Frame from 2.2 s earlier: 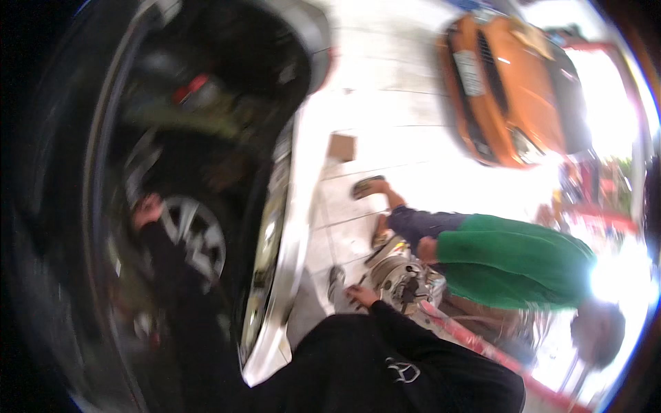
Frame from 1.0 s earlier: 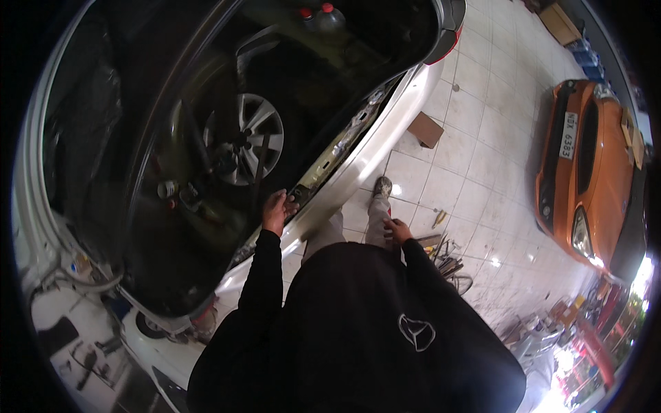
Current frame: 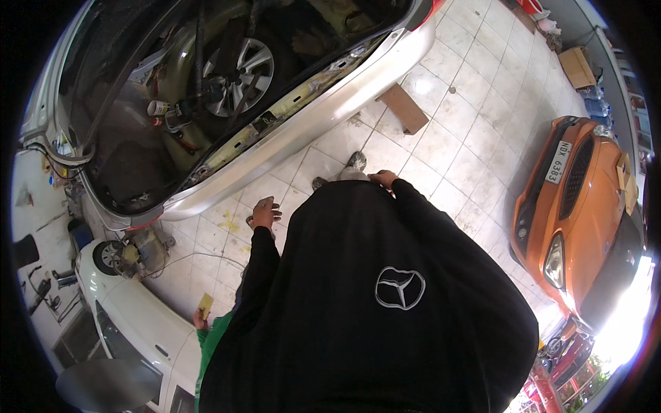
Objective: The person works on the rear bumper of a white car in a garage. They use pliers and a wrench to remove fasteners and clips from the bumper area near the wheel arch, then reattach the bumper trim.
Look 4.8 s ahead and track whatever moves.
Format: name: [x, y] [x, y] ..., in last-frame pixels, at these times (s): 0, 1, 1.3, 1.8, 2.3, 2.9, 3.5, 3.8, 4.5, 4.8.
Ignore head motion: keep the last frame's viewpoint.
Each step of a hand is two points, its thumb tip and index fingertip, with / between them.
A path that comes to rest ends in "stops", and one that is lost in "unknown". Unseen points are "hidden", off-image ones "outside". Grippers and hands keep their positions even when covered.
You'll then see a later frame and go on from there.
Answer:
black rubber trunk seal: [299, 78] [318, 58] [328, 61] outside [278, 56] [282, 85] [285, 87] [285, 87] [350, 52] [308, 19]
left hand: [269, 202]/[272, 201] [316, 236]/[312, 233] [318, 224]/[316, 222] [308, 225]/[307, 224] [333, 238]/[331, 238] [341, 239]/[348, 240] [349, 241]/[353, 241] [348, 229]/[351, 226] [337, 239]/[338, 239] [329, 233]/[332, 233]
right hand: [365, 176]/[372, 180] [378, 25]/[391, 34] [381, 37]/[389, 43] outside [319, 20]/[328, 12] [350, 28]/[346, 31] [369, 81]/[371, 84] [388, 31]/[388, 25] outside unknown

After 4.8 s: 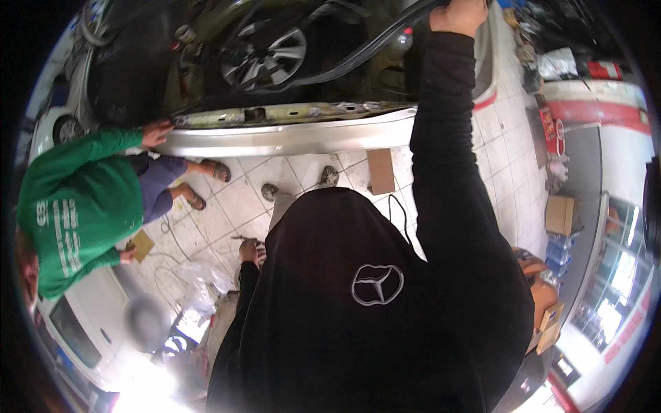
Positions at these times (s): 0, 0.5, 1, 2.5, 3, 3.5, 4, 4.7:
black rubber trunk seal: [351, 62] [344, 92] [288, 20] [322, 51] stops
left hand: [253, 240]/[256, 240] [266, 248]/[268, 249] [260, 242]/[263, 243] [267, 254]/[270, 254] [260, 259]/[263, 259] [242, 288]/[245, 285] [222, 286]/[225, 284] [196, 279]/[198, 277]
right hand: outside [347, 72]/[358, 69] outside [330, 177]/[334, 176] [339, 168]/[343, 167] [272, 199]/[279, 196] [256, 204]/[268, 203] [196, 179]/[203, 178]

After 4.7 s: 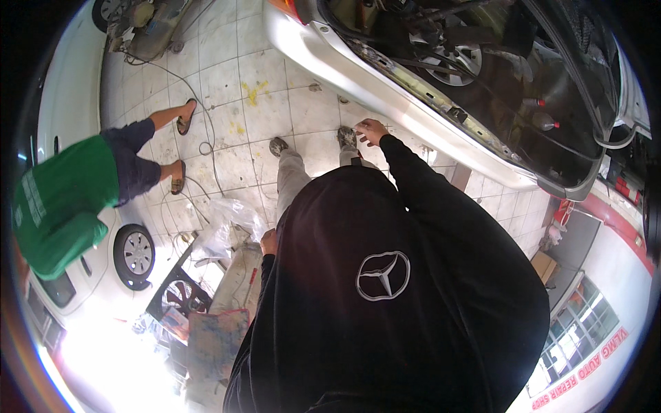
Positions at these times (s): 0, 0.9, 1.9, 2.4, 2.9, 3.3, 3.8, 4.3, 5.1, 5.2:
left hand: [274, 230]/[275, 228] [183, 171]/[188, 169] [149, 85]/[154, 86] [147, 73]/[151, 73] [144, 55]/[144, 59] [156, 23]/[156, 26] [231, 9]/[232, 10] [288, 17]/[291, 17] [291, 35]/[297, 32] [283, 40]/[288, 38]
right hand: [355, 127]/[357, 129] [302, 126]/[303, 135] [236, 77]/[249, 93] [215, 67]/[226, 82] [215, 45]/[228, 59] [198, 51]/[208, 61] [222, 45]/[225, 50] [263, 46]/[265, 49] [272, 53]/[272, 53] [277, 51]/[277, 49]

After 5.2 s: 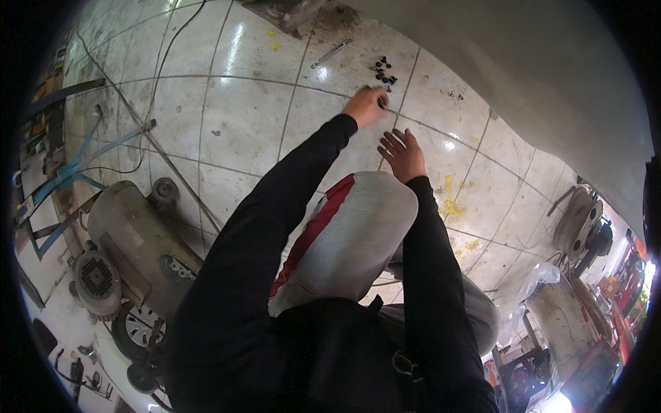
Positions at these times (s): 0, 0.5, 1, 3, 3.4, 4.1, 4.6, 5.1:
silver combination wrench: [332, 54] [332, 54] [332, 54] [332, 54] [332, 54] [312, 59] [276, 229] [549, 257]
bunch of small black clips and fasteners: [384, 73] [384, 73] [384, 73] [412, 176] [414, 175] [450, 198] [560, 376] hidden
left hand: [387, 111]/[386, 100] [341, 27]/[330, 21] [371, 29]/[365, 21] [402, 158]/[405, 146] [405, 143]/[408, 131] [312, 76]/[302, 68] [260, 238]/[249, 233] [559, 347]/[548, 319]
right hand: [410, 135]/[395, 132] [409, 160]/[397, 167] [393, 190]/[382, 195] [413, 161]/[401, 160] [418, 161]/[410, 161] [449, 171]/[434, 179] [543, 311]/[530, 322] [592, 365]/[584, 378]

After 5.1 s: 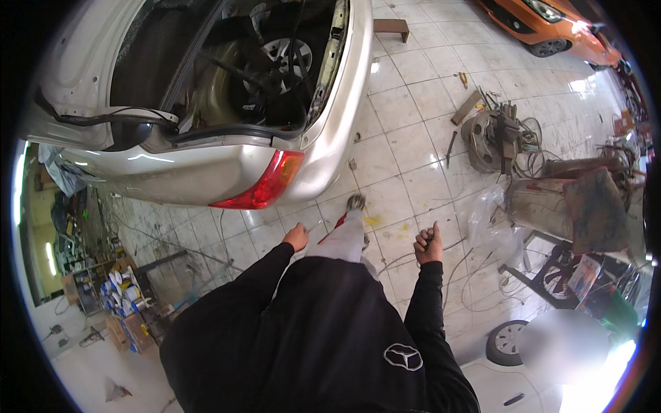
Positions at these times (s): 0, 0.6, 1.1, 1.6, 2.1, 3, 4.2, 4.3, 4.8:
silver combination wrench: [302, 220] [338, 146] [278, 150] [196, 161] [200, 177] [194, 148] [401, 42] [406, 40] [433, 29]
bunch of small black clips and fasteners: [427, 242] [421, 123] [316, 71] hidden hidden hidden hidden hidden hidden
left hand: [307, 232]/[305, 230] [339, 164]/[336, 163] [228, 138]/[219, 142] [218, 163]/[213, 178] [223, 165]/[218, 181] [214, 160]/[209, 171] [400, 58]/[395, 60] [404, 53]/[400, 57] [299, 140]/[314, 150]
right hand: [440, 223]/[432, 233] [419, 101]/[419, 114] [298, 57]/[309, 66] [215, 111]/[224, 114] [211, 143]/[212, 141] [257, 83]/[253, 83] [393, 48]/[395, 62] [396, 45]/[396, 57] [425, 35]/[426, 41]

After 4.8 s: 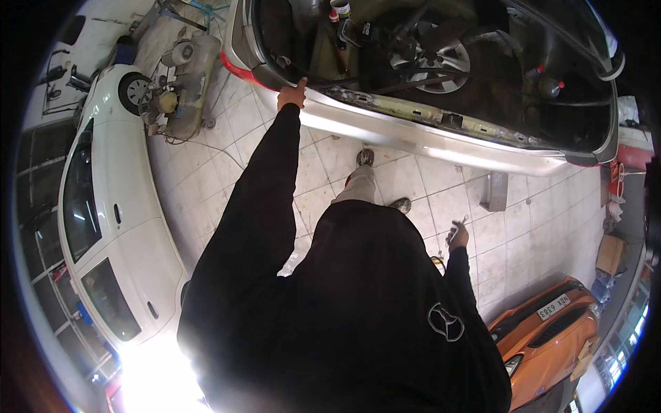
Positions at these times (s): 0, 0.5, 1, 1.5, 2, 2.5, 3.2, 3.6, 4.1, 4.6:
black rubber trunk seal: [387, 74] [370, 86] [377, 52] [359, 35] [394, 33] [359, 25] [383, 30] [402, 51] [413, 49] [413, 49]
silver combination wrench: [455, 230] [432, 223] [432, 208] [431, 185] [423, 222] [426, 215] [433, 205] [421, 224] [424, 228] [445, 265]
left hand: [297, 80]/[294, 96] [299, 86]/[307, 98] [318, 21]/[340, 36] [320, 44]/[309, 50] [315, 71]/[301, 69] [289, 46]/[272, 57] [299, 45]/[281, 51] [304, 51]/[305, 60] [328, 163]/[327, 161] [344, 223]/[339, 212]
right hand: [456, 218]/[449, 218] [437, 210]/[427, 217] [432, 198]/[423, 206] [430, 176]/[422, 185] [427, 215]/[416, 222] [427, 205]/[417, 213] [432, 196]/[422, 202] [423, 215]/[413, 221] [428, 221]/[418, 228] [446, 260]/[438, 265]

